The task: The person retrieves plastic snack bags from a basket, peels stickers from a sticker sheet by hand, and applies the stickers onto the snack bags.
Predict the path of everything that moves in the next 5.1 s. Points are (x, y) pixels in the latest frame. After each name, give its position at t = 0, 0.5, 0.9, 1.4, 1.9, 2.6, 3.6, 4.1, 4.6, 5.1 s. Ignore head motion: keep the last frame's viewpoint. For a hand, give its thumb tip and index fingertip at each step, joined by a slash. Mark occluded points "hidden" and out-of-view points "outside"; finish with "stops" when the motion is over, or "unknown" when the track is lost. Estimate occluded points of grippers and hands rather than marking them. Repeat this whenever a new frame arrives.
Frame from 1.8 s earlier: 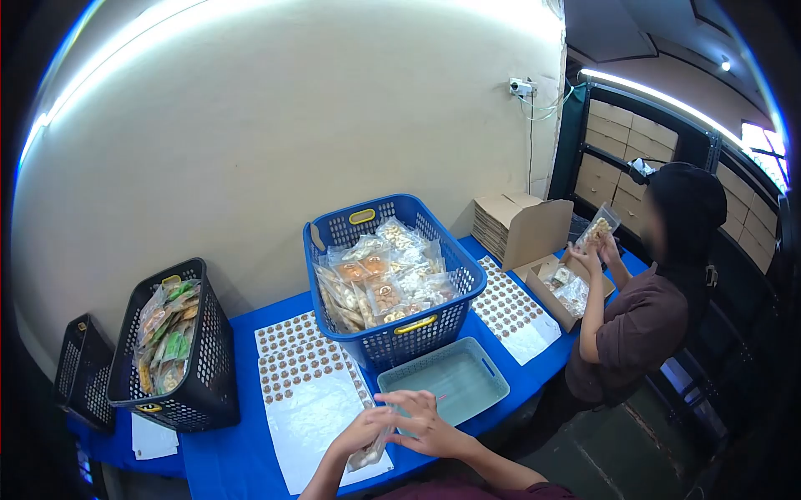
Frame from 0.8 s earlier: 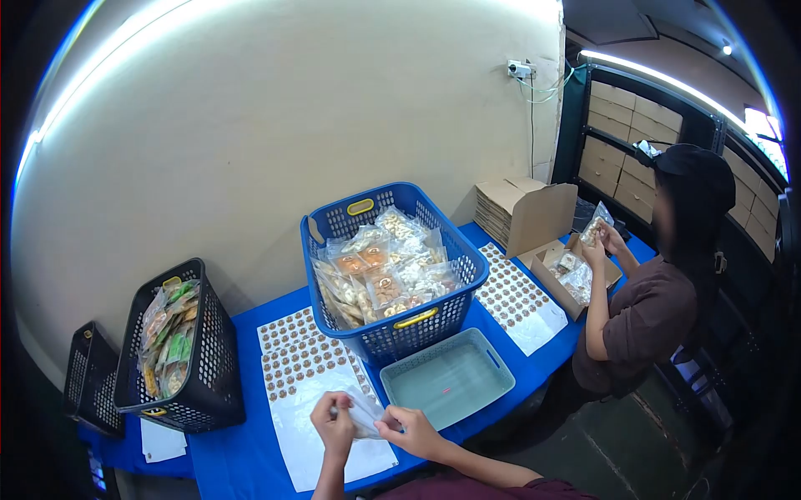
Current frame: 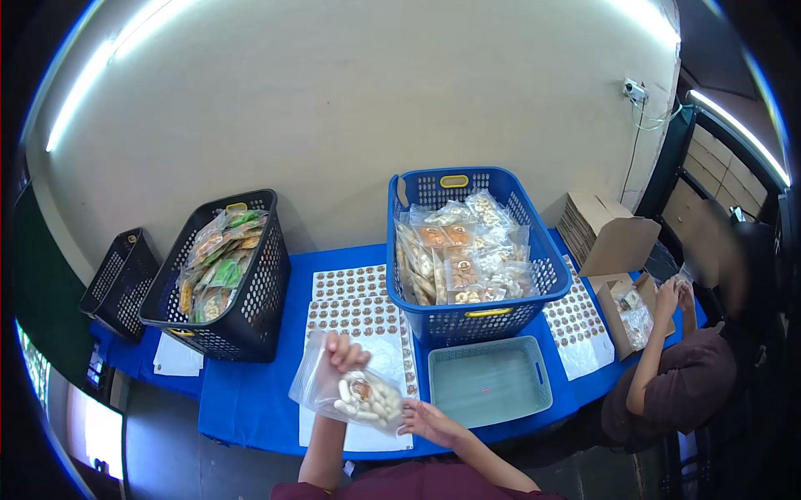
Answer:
clear bag of white snacks: (353, 391) (506, 279) (505, 272) stops
clear bag of green stick snacks: (227, 271) (227, 271) (227, 271) (227, 271) (227, 271) (230, 271) (257, 350) (218, 359) (185, 276) (184, 279)
left hand: (324, 335)/(331, 349) (336, 351)/(356, 347) (321, 362)/(325, 355) (234, 339)/(237, 336) (178, 276)/(183, 272) (240, 301)/(242, 287) (225, 355)/(223, 331) (209, 365)/(215, 358) (178, 281)/(183, 278) (179, 285)/(182, 281)
right hand: (415, 404)/(395, 408) (515, 315)/(493, 319) (440, 378)/(435, 382) (457, 364)/(456, 358) (366, 376)/(365, 373) (333, 407)/(334, 403) (249, 380)/(250, 373) (234, 386)/(237, 382) (327, 359)/(333, 346) (325, 362)/(333, 342)

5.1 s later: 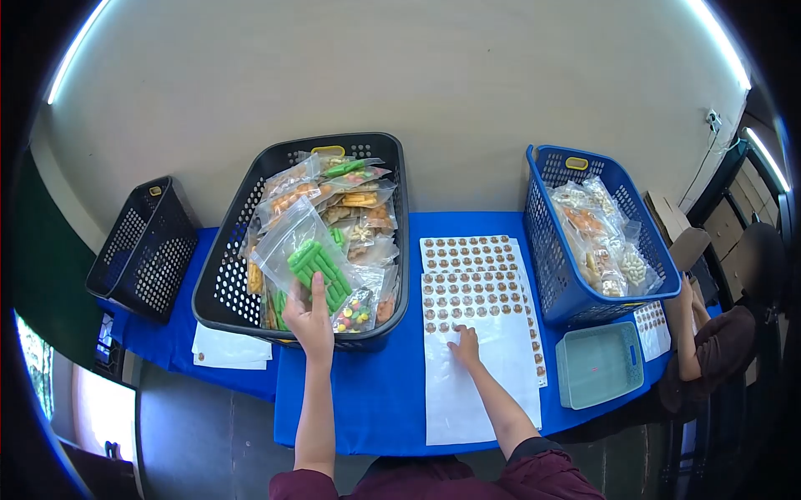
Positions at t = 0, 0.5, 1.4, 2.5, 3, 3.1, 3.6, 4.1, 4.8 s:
clear bag of green stick snacks: (309, 261) (313, 261) (313, 267) (436, 372) (438, 377) (438, 378) (457, 375) (468, 381) (470, 380)
round brown sticker: (458, 327) (457, 327) (452, 341) (442, 380) (442, 384) (442, 382) (460, 391) (472, 399) (473, 386)
left hand: (317, 277)/(313, 267) (318, 276)/(319, 268) (321, 279)/(323, 271) (436, 389)/(442, 369) (440, 394)/(445, 375) (439, 390)/(445, 373) (453, 388)/(457, 380) (456, 381)/(470, 379) (466, 392)/(470, 380)
right hand: (449, 346)/(459, 324) (448, 348)/(459, 322) (457, 341)/(454, 339) (451, 383)/(470, 368) (461, 378)/(465, 370) (469, 382)/(476, 369) (471, 395)/(476, 388) (486, 400)/(488, 389) (481, 392)/(497, 376)

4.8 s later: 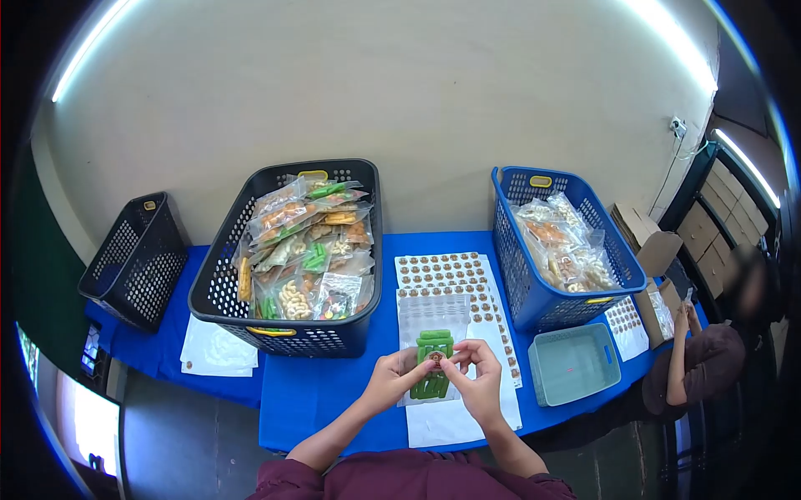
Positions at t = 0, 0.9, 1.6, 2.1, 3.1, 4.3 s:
clear bag of green stick snacks: (433, 352) (511, 359) (599, 328) (594, 336) (591, 350) (602, 341)
round brown sticker: (437, 359) (510, 367) (600, 332) (596, 340) (591, 355) (603, 345)
left hand: (431, 365)/(435, 357) (510, 375)/(508, 364) (599, 333)/(594, 332) (593, 338)/(591, 340) (589, 354)/(586, 354) (598, 353)/(592, 346)
right hand: (444, 364)/(456, 349) (515, 362)/(513, 360) (608, 334)/(604, 330) (605, 340)/(599, 334) (598, 350)/(595, 345) (610, 341)/(608, 333)

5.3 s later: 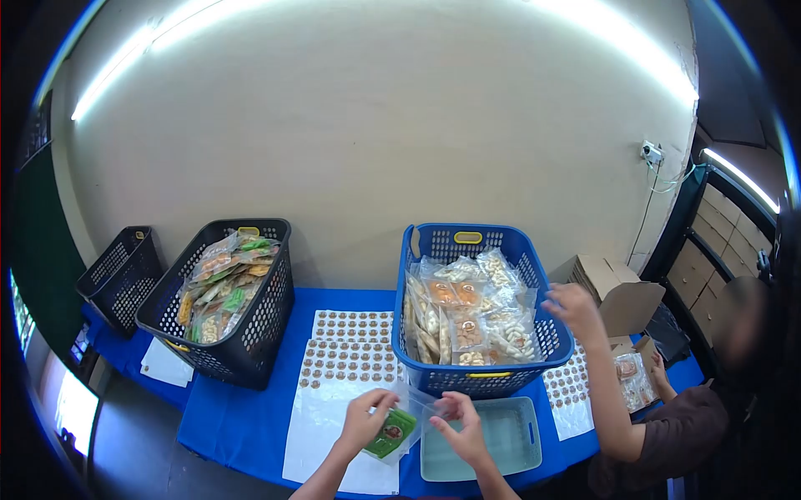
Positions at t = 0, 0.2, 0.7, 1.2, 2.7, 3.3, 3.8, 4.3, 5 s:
clear bag of green stick snacks: (396, 427) (397, 441) (372, 427) (388, 447) (365, 434) (414, 414) (408, 414) (494, 346) (494, 346)
round brown sticker: (393, 432) hidden hidden hidden (369, 436) (412, 416) (407, 417) (494, 343) (494, 343)
left hand: (392, 399)/(395, 399) (411, 419)/(410, 418) (374, 402)/(374, 407) (408, 423)/(410, 422) (341, 406)/(348, 419) (379, 428)/(386, 416) (368, 430)/(376, 416) (361, 436)/(372, 429) (219, 389)/(223, 385)
right hand: (433, 417)/(445, 397) (417, 424)/(423, 420) (405, 439)/(408, 437) (417, 449)/(410, 444) (421, 453)/(404, 459) (444, 437)/(445, 435) (439, 440)/(433, 438) (528, 362)/(505, 358) (407, 437)/(402, 433)

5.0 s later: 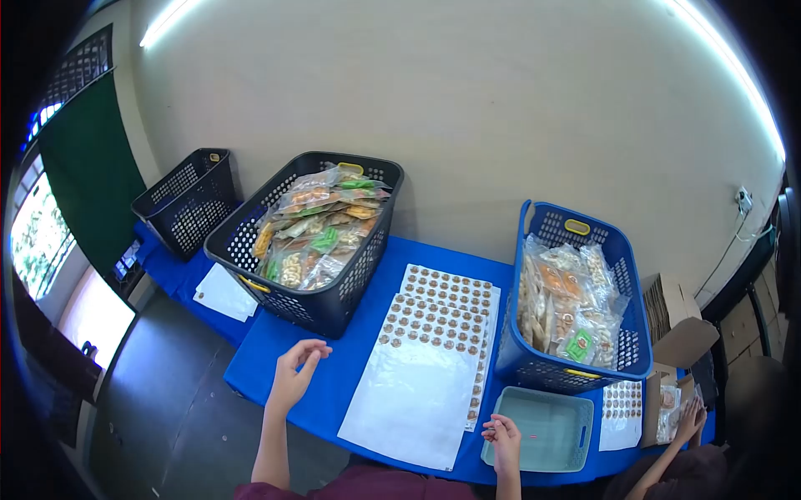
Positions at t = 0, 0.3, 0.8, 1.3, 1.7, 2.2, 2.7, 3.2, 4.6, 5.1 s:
clear bag of multicolored candies: (324, 272) (324, 272) (324, 272) (319, 284) (312, 277) (307, 188) (266, 298) (255, 306) (320, 342) (325, 344)
round brown sticker: hidden hidden hidden hidden hidden (389, 336) (389, 336) (393, 340) (322, 348) (330, 348)
left hand: (319, 352)/(324, 347) (284, 301)/(290, 297) (309, 215)/(315, 216) (328, 283)/(321, 278) (328, 275)/(323, 270) (299, 181)/(309, 179) (256, 312)/(273, 303) (252, 328)/(259, 313) (324, 345)/(339, 339) (337, 362)/(343, 342)
right hand: (498, 422)/(493, 417) (471, 410)/(467, 406) (434, 433)/(433, 429) (408, 435)/(410, 430) (381, 423)/(385, 418) (380, 412)/(386, 407) (384, 372)/(390, 365) (388, 357)/(399, 340) (343, 357)/(356, 348) (346, 358)/(365, 348)

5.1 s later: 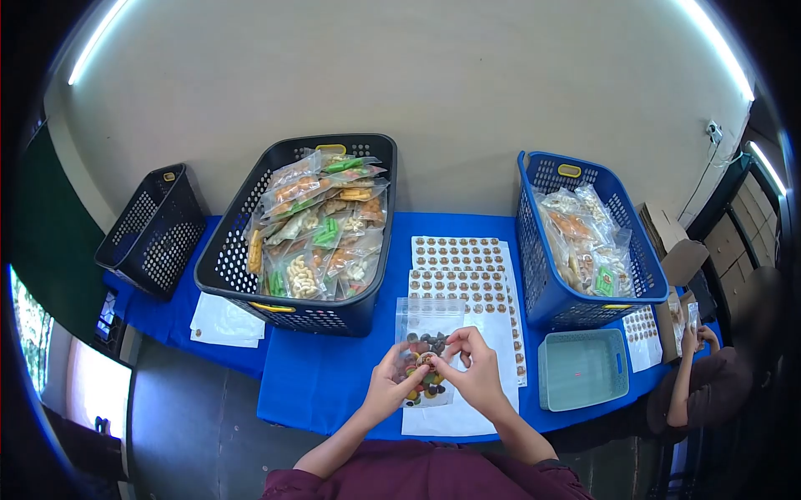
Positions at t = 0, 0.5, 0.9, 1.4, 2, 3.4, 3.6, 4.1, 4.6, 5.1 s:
clear bag of multicolored candies: (427, 357) (432, 364) (434, 371) (470, 366) (557, 355) (592, 334) (593, 338) (581, 348) (613, 347) (599, 339)
round brown sticker: (427, 359) (432, 368) (436, 375) (476, 369) (571, 354) (605, 334) (607, 339) hidden hidden hidden
left hand: (426, 369)/(419, 345) (430, 379)/(423, 352) (428, 371)/(426, 357) (464, 366)/(461, 353) (556, 364)/(549, 344) (588, 339)/(578, 320) (588, 331)/(582, 315) (577, 327)/(577, 329) (611, 332)/(611, 337) (597, 309)/(588, 322)
right hand: (437, 361)/(453, 343) (440, 359)/(456, 332) (442, 377)/(447, 355) (471, 377)/(481, 354) (563, 353)/(564, 344) (597, 338)/(594, 325) (593, 344)/(589, 330) (613, 348)/(615, 327) (618, 352)/(624, 354) (609, 356)/(608, 357)

